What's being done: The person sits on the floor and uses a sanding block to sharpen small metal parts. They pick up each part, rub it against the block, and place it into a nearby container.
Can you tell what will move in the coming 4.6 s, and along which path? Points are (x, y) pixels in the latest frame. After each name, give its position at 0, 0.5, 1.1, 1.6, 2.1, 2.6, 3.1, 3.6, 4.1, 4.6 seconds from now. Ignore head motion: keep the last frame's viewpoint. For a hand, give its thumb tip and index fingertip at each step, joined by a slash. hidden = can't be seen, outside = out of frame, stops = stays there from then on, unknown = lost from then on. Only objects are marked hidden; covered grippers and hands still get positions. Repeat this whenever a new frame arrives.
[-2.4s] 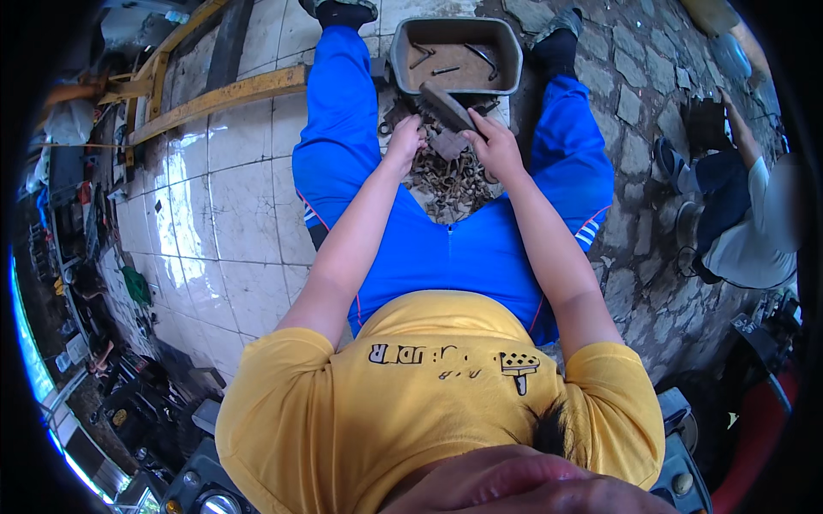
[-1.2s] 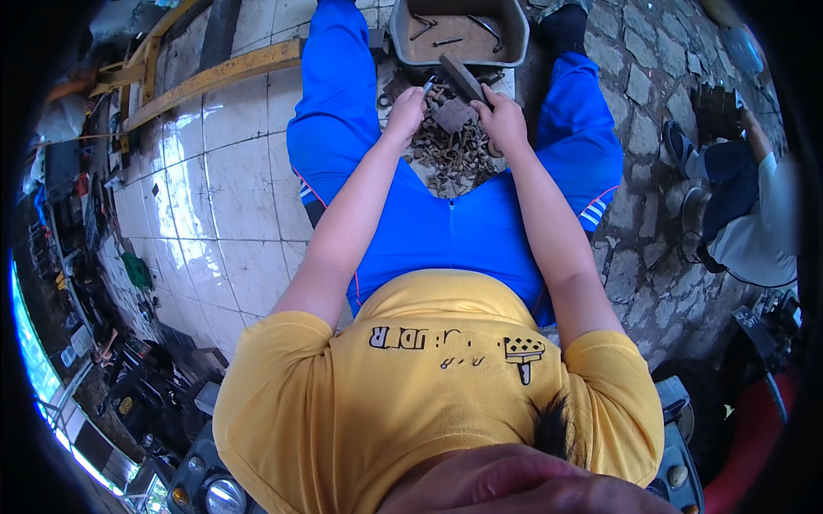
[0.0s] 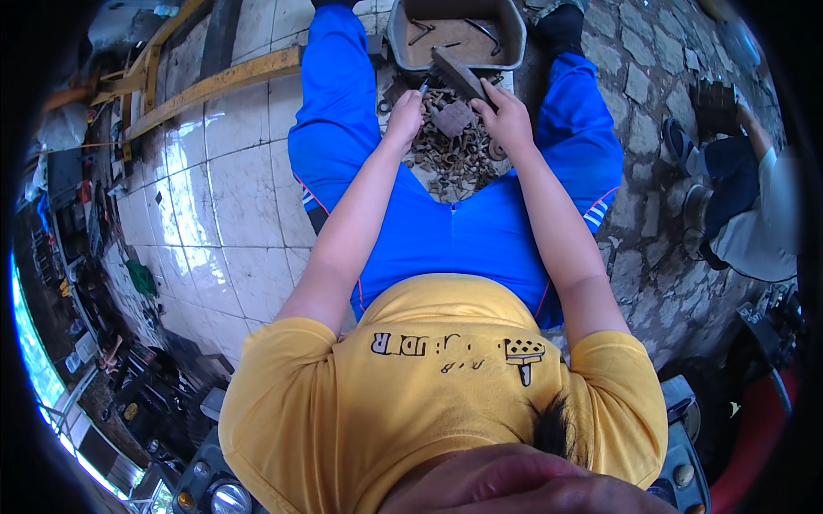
left hand: (417, 92)/(427, 97) (421, 94)/(425, 97) (416, 95)/(417, 98) (419, 96)/(421, 99) (420, 94)/(423, 97) (431, 95)/(426, 93) (436, 90)/(436, 85) (431, 90)/(439, 85) (427, 92)/(438, 87) (421, 96)/(432, 87)

